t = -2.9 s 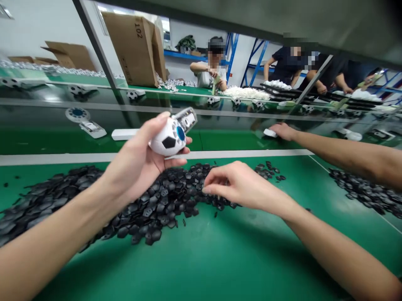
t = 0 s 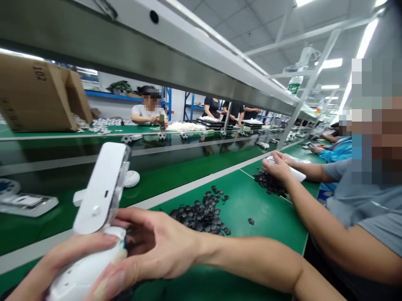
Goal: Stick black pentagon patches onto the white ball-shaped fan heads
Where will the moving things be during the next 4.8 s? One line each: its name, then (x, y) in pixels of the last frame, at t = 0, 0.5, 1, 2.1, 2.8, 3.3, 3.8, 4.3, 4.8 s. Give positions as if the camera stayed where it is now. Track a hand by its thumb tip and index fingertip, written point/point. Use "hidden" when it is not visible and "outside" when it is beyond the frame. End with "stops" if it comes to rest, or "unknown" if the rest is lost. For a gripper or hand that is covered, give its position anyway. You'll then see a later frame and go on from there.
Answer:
white ball-head handheld fan: (95, 230) hidden hidden (61, 173) (78, 195) (113, 194) (132, 203) (82, 227) (100, 229)
black pentagon patch: hidden hidden hidden (120, 297) (126, 248) (129, 222) (122, 239) (118, 232) hidden
right hand: outside/(82, 236) (103, 245)/(102, 214) (147, 263)/(142, 263) outside (146, 238)/(120, 258) (130, 220)/(135, 224) (106, 252)/(132, 242) (90, 296)/(102, 223) outside/(88, 238)

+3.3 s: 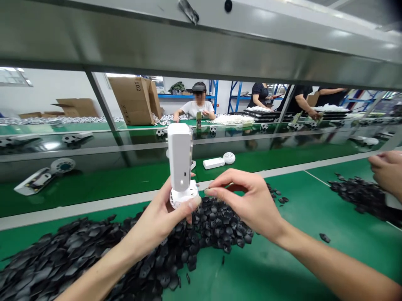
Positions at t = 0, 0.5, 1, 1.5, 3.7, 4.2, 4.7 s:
white ball-head handheld fan: (182, 170) (194, 179) (167, 188) (177, 192) (166, 157) stops
white ball-head handheld fan: (44, 176) (44, 176) (44, 176) (44, 176) (130, 160) (145, 182) (196, 213)
black pentagon patch: (204, 191) (200, 202) (196, 196) hidden hidden hidden hidden
left hand: (202, 198)/(194, 178) (207, 202)/(200, 190) (205, 207)/(198, 195) (210, 214)/(194, 223) (132, 149)/(130, 151) (158, 146)/(165, 165) (208, 187)/(200, 191)
right hand: (205, 190)/(208, 194) (194, 207)/(205, 207) (190, 231)/(183, 187) (195, 243)/(179, 195) (211, 222)/(213, 227) (206, 196)/(206, 202) (223, 172)/(214, 167)

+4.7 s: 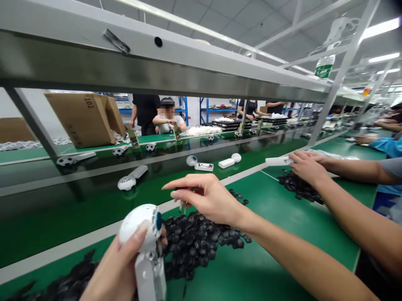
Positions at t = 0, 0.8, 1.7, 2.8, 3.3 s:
white ball-head handheld fan: (146, 249) (150, 272) (145, 278) (145, 274) (140, 267)
black pentagon patch: hidden (158, 234) (152, 248) (150, 269) (148, 250)
left hand: (154, 216)/(155, 220) (140, 226)/(152, 223) (147, 232)/(152, 227) (169, 250)/(155, 240) (165, 239)/(153, 228)
right hand: (170, 195)/(162, 191) (150, 245)/(163, 236) (139, 264)/(161, 254) outside/(128, 237) (194, 266)/(194, 260)

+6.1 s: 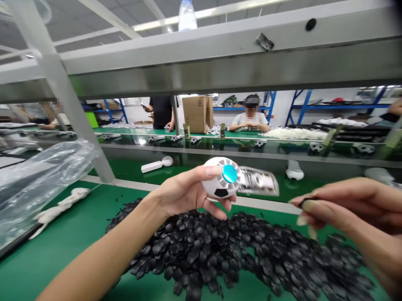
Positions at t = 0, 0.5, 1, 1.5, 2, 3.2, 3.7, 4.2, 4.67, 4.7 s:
white ball-head handheld fan: (239, 179) (243, 194) (243, 198) (237, 197) (239, 203) (225, 176) (245, 220) (247, 239) (249, 253) (250, 254)
black pentagon patch: (306, 203) (262, 209) hidden hidden hidden (219, 157) (255, 199) (247, 197) (241, 203) (241, 203)
black pentagon patch: hidden hidden hidden hidden hidden (256, 211) (286, 218) (291, 189) (249, 221) (249, 222)
left hand: (226, 172)/(237, 182) (243, 180)/(249, 183) (260, 198)/(251, 189) (262, 218)/(244, 192) (264, 222)/(248, 198) (229, 168)/(228, 179) (270, 216)/(244, 226) (262, 203)/(251, 215) (250, 194)/(248, 209) (251, 194)/(248, 210)
right hand: (298, 206)/(303, 200) (263, 204)/(273, 216) (256, 212)/(261, 223) (259, 219)/(255, 199) (246, 218)/(236, 182) (258, 210)/(262, 215) (306, 236)/(287, 243) (288, 187)/(291, 183) (251, 219)/(249, 223) (250, 220)/(248, 224)

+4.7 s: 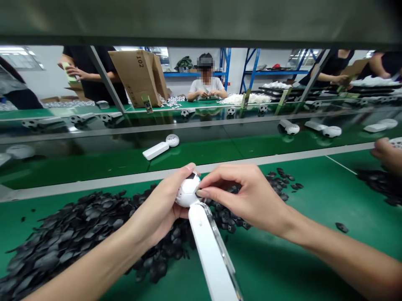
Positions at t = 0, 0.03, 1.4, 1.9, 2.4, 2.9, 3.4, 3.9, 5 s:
white ball-head handheld fan: (201, 222) (202, 223) (194, 227) (169, 207) (130, 176) (141, 176) (142, 184) (200, 228) (159, 152)
black pentagon patch: hidden hidden hidden hidden hidden (200, 255) hidden hidden (220, 163)
left hand: (199, 164)/(200, 179) (200, 164)/(200, 181) (197, 167)/(193, 191) unknown
right hand: (200, 190)/(197, 196) (199, 191)/(196, 197) (194, 201)/(211, 200) (205, 234)/(204, 232) (197, 250)/(199, 253) (206, 256)/(208, 254) (204, 248)/(199, 251) (207, 194)/(205, 199) (216, 164)/(222, 171)

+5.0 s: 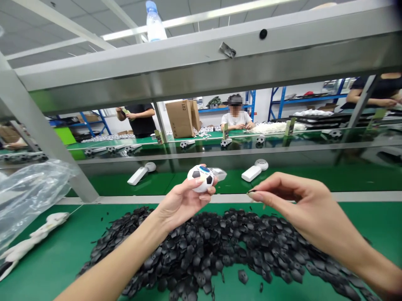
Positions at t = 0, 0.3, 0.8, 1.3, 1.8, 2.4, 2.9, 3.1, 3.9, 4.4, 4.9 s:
white ball-head handheld fan: (205, 177) (211, 182) (216, 178) (218, 179) (214, 183) (221, 194) (210, 178) (204, 173) (206, 172) (214, 178) (223, 184)
black pentagon patch: (252, 191) (247, 196) (232, 212) (234, 213) (227, 212) (221, 206) (216, 201) (211, 194) hidden hidden hidden
black pentagon patch: (242, 276) (242, 276) (242, 276) (242, 276) (242, 276) (242, 276) (242, 276) (247, 272) (239, 219) (241, 199) (237, 206)
left hand: (208, 179)/(209, 171) (211, 172)/(215, 176) (220, 196)/(236, 186) (223, 201)/(237, 191) (235, 211)/(229, 202) (243, 225)/(237, 219) (222, 182)/(215, 176) (213, 172)/(209, 164) (218, 184)/(219, 179) (240, 216)/(227, 190) (246, 218)/(233, 195)
right hand: (250, 192)/(254, 200) (247, 196)/(250, 204) (231, 211)/(239, 220) (232, 211)/(240, 220) (232, 217)/(231, 225) (227, 249)/(215, 191) (238, 248)/(236, 243) (252, 270)/(253, 273) (233, 227)/(232, 228) (237, 205)/(235, 206) (231, 212)/(242, 215)

